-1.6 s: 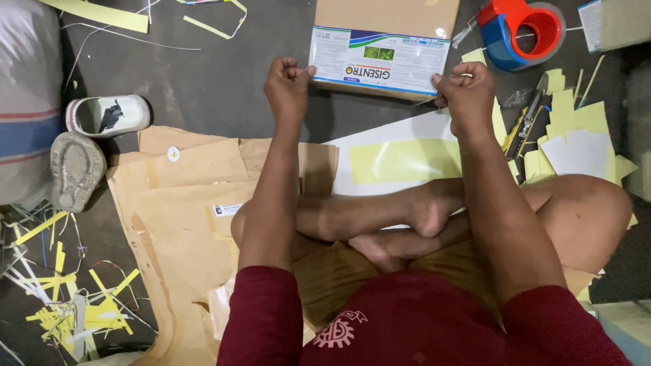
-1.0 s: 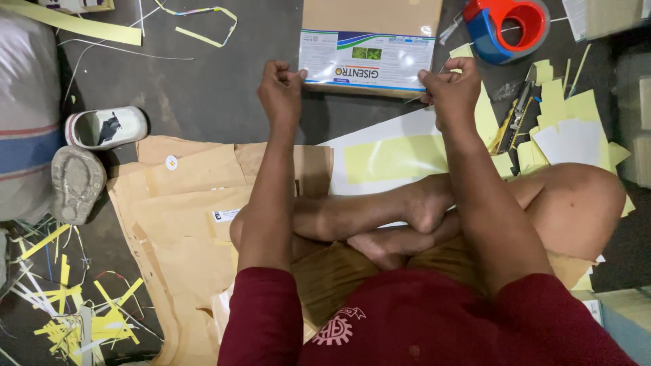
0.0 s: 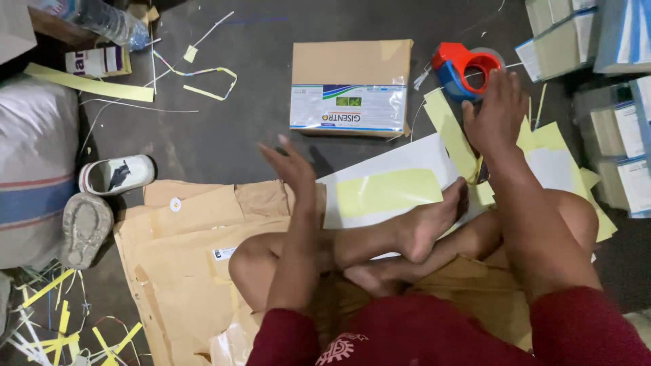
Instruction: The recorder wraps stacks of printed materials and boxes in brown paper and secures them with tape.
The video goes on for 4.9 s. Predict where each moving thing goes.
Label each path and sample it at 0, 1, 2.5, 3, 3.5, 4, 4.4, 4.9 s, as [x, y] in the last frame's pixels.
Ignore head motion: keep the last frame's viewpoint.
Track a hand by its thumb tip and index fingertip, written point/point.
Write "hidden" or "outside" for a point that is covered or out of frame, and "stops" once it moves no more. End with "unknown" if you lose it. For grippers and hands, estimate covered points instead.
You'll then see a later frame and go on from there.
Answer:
brown paper-wrapped parcel: [350, 87] outside outside outside outside outside outside outside
single Gisentro label: [348, 108] outside outside outside outside outside outside outside
red and blue tape dispenser: [467, 70] [477, 94] [441, 102] [453, 91] [451, 99] [451, 98] [451, 99] [492, 84]
left hand: [291, 135]/[268, 141] [383, 9]/[345, 10] outside [390, 70]/[391, 55] [410, 37]/[393, 14] [406, 31]/[375, 17] [408, 31]/[382, 4] [417, 203]/[416, 162]
right hand: [468, 108]/[494, 75] [477, 124]/[484, 109] [418, 131]/[432, 119] [442, 117]/[453, 111] [448, 121]/[456, 120] [447, 122]/[455, 120] [447, 123]/[456, 124] [506, 161]/[516, 138]

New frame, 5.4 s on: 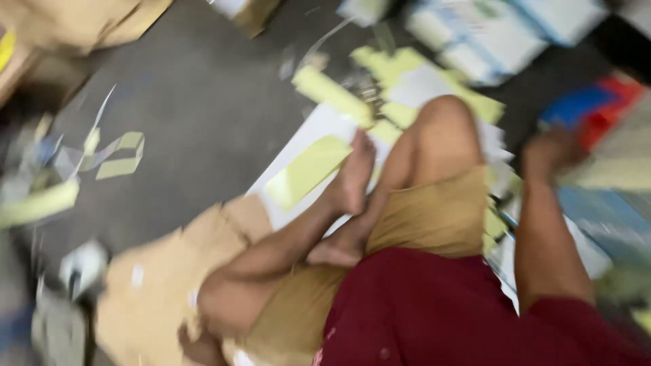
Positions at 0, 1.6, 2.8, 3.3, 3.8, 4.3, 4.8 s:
red and blue tape dispenser: [592, 110] hidden [543, 132] stops
glossy brown wrapping paper sheet: hidden hidden [184, 186] [250, 154] [242, 109] [249, 130] [241, 132]
right hand: [546, 128]/[553, 127] [235, 268]/[223, 263] [327, 101]/[292, 102] [380, 106]/[335, 73] [325, 63]/[329, 48] [322, 71]/[333, 51] [300, 116]/[295, 85]

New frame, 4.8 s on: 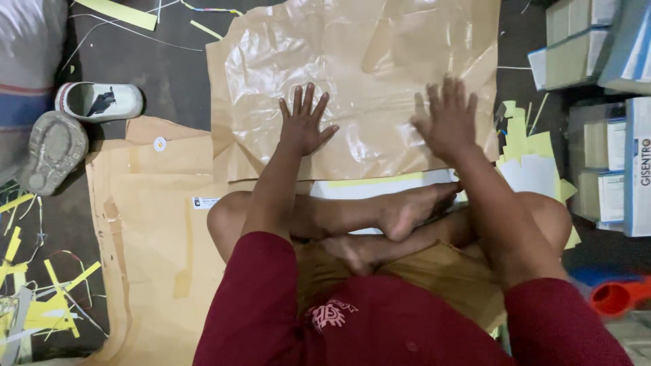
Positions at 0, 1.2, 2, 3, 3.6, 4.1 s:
glossy brown wrapping paper sheet: [356, 89] [380, 95] stops
left hand: [337, 130]/[326, 95] [396, 181]/[400, 160] [553, 351]/[529, 326] [535, 351]/[525, 332] outside/[635, 349] outside
right hand: [421, 119]/[439, 87] outside outside outside outside outside

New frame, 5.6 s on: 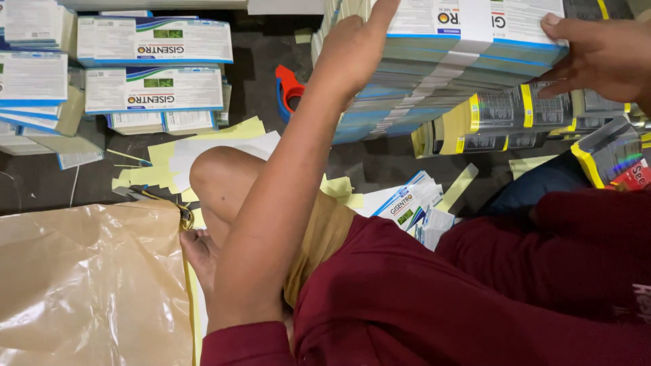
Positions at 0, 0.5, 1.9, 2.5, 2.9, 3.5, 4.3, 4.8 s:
banded stack of Gisentro labels: [473, 20] [467, 24] [462, 34] [422, 34] [422, 43] [419, 36] [468, 26] [473, 16]
left hand: outside/[374, 53] [389, 2]/[370, 34] [403, 25]/[364, 49] [396, 8]/[363, 13] [391, 3]/[378, 10] [339, 5]/[334, 53] [390, 3]/[366, 29] [421, 10]/[371, 2]
right hand: [546, 26]/[534, 39] [547, 35]/[523, 44] [521, 4]/[497, 27] [452, 92]/[457, 24] [460, 84]/[447, 40] [448, 80]/[439, 27] outside/[503, 14] unknown

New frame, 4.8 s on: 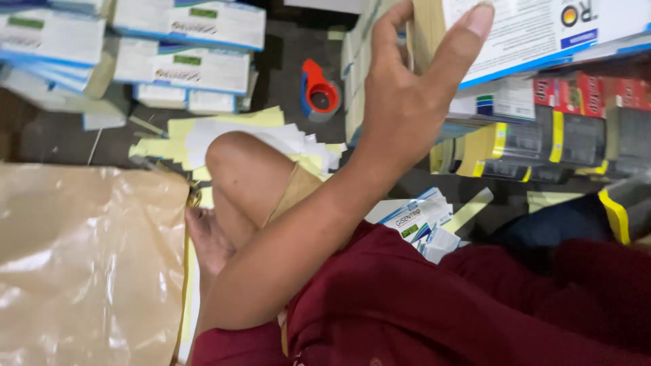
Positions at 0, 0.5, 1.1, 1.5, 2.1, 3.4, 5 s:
banded stack of Gisentro labels: [539, 36] [202, 181] [124, 303] [116, 283] [116, 284] [117, 280] [92, 330]
left hand: [484, 22]/[428, 6] [129, 356]/[126, 301] outside [126, 350]/[58, 362] [130, 323]/[63, 357] [133, 326]/[69, 351] [11, 353]/[16, 322]

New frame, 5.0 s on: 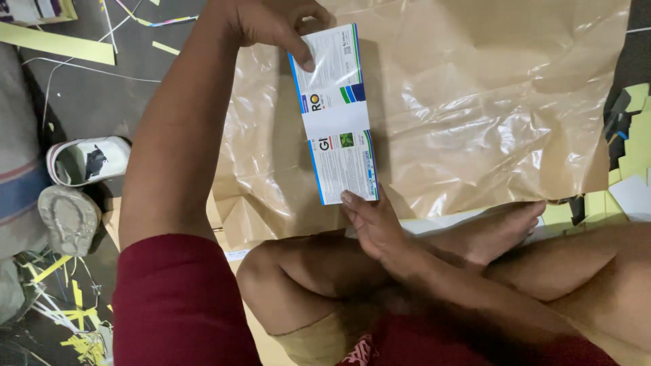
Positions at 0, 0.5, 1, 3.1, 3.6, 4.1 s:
banded stack of Gisentro labels: [334, 117] [335, 107] [336, 104] [342, 136] stops
right hand: [348, 196]/[351, 177] [346, 185]/[347, 169] [348, 172]/[352, 166] unknown

